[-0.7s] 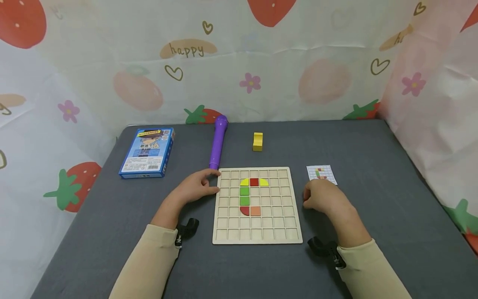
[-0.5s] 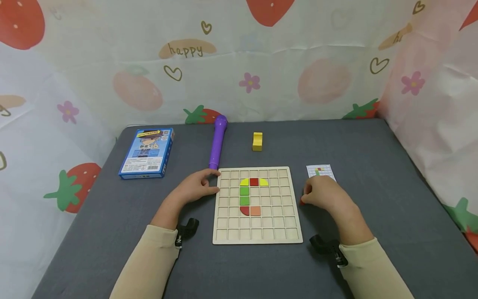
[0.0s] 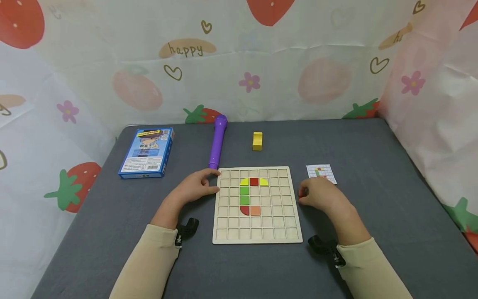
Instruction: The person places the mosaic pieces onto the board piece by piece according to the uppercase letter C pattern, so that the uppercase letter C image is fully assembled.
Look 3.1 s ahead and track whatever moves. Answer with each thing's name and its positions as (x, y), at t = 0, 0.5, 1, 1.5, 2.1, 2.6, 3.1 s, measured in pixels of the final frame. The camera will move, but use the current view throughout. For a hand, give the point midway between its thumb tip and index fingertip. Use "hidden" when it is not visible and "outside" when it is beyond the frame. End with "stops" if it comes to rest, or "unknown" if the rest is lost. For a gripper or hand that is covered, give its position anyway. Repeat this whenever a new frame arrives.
red quarter-circle mosaic piece: (302, 197) (304, 203) (306, 209) (303, 206) (278, 202) (266, 212) (265, 211)
right hand: (294, 195) (294, 194) (292, 190) (297, 203) (272, 201) (260, 210) (260, 208)

